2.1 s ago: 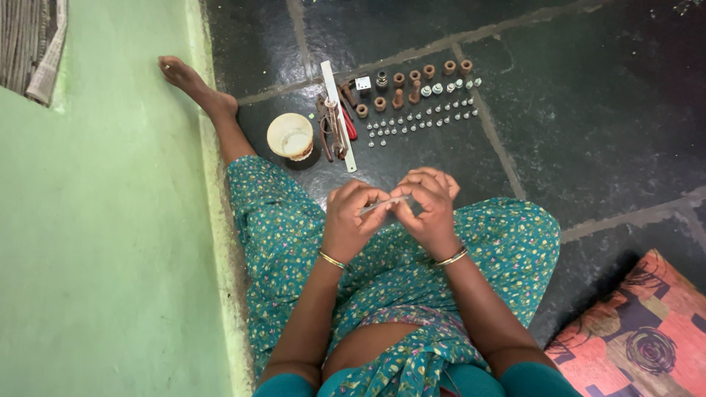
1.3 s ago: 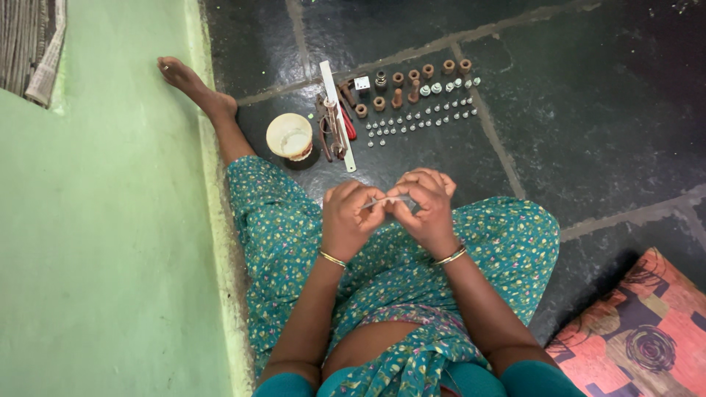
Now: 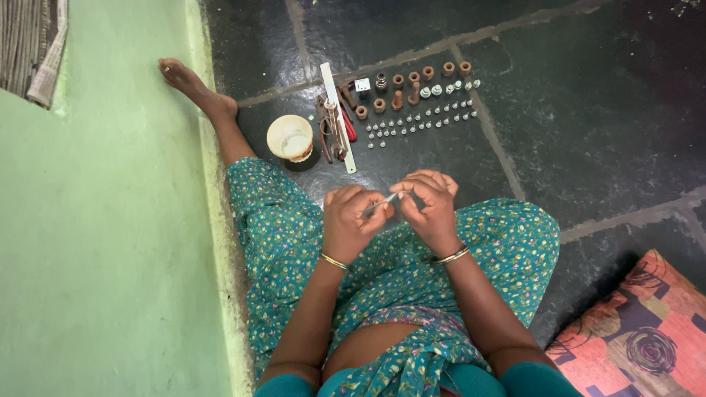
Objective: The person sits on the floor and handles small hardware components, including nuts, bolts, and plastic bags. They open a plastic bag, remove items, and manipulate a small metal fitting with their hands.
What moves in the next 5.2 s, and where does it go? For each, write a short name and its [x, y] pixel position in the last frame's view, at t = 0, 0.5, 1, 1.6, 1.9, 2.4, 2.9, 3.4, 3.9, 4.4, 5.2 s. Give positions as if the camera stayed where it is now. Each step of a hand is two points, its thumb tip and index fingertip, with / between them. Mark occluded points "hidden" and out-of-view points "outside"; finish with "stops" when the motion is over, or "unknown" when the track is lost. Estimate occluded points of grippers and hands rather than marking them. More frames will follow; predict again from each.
clear zip-lock bag with green contents: [389, 204] [390, 202] [385, 201] [383, 184] [386, 186] [388, 196] [372, 181] [376, 186] stops
left hand: [385, 206]/[380, 202] [385, 204]/[380, 201] [378, 198]/[374, 196] [367, 190]/[367, 186] [390, 202]/[392, 196] [400, 216]/[400, 210] [384, 197]/[383, 192] [387, 204]/[386, 191] [391, 209]/[395, 194] [395, 218]/[405, 204] [396, 219]/[404, 205]
right hand: [402, 197]/[395, 191] [406, 195]/[398, 186] [399, 195]/[398, 189] [399, 177]/[399, 172] [405, 179]/[401, 177] [413, 172]/[408, 173] [394, 185]/[393, 181] [406, 194]/[403, 188] [407, 190]/[409, 189] [419, 184]/[421, 171] [408, 193]/[402, 176]

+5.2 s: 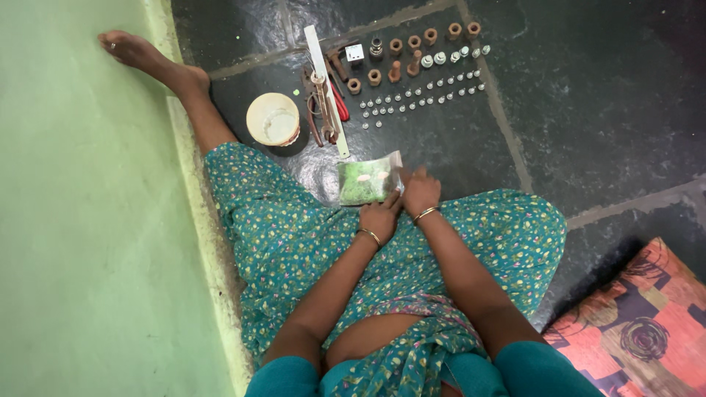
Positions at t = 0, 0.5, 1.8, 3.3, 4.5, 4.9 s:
clear zip-lock bag with green contents: [371, 180] [368, 180] [371, 179] [369, 179] [378, 184] [377, 193]
left hand: [393, 214]/[401, 199] [393, 212]/[399, 198] [395, 217]/[398, 201] [375, 199]/[373, 174] [382, 202]/[375, 182] [358, 188]/[361, 192]
right hand: [405, 186]/[399, 168] [400, 188]/[394, 168] [399, 196]/[395, 176] [401, 186]/[407, 184] [385, 186]/[380, 176] [399, 176]/[401, 160]

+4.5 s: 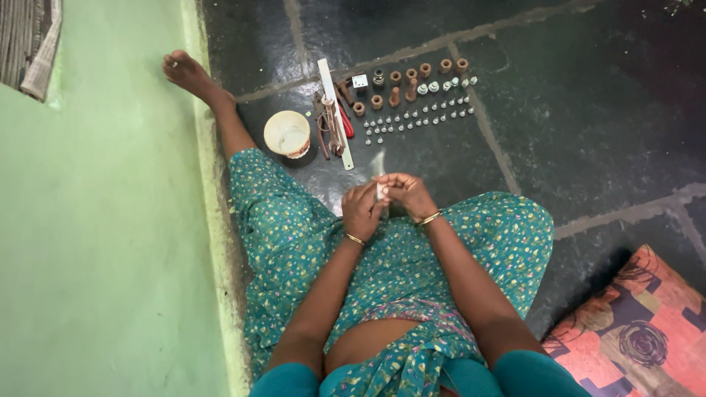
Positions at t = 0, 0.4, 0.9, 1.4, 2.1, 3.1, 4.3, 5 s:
clear zip-lock bag with green contents: [379, 187] [379, 199] [376, 209] stops
left hand: [384, 203]/[377, 184] [361, 194]/[364, 198] [368, 194]/[366, 192] [368, 195]/[368, 194] [362, 193]/[362, 190] [362, 193]/[363, 190] [366, 199]/[365, 192] [369, 198]/[366, 192]
right hand: [387, 190]/[382, 181] [399, 182]/[402, 167] [382, 200]/[383, 197] stops

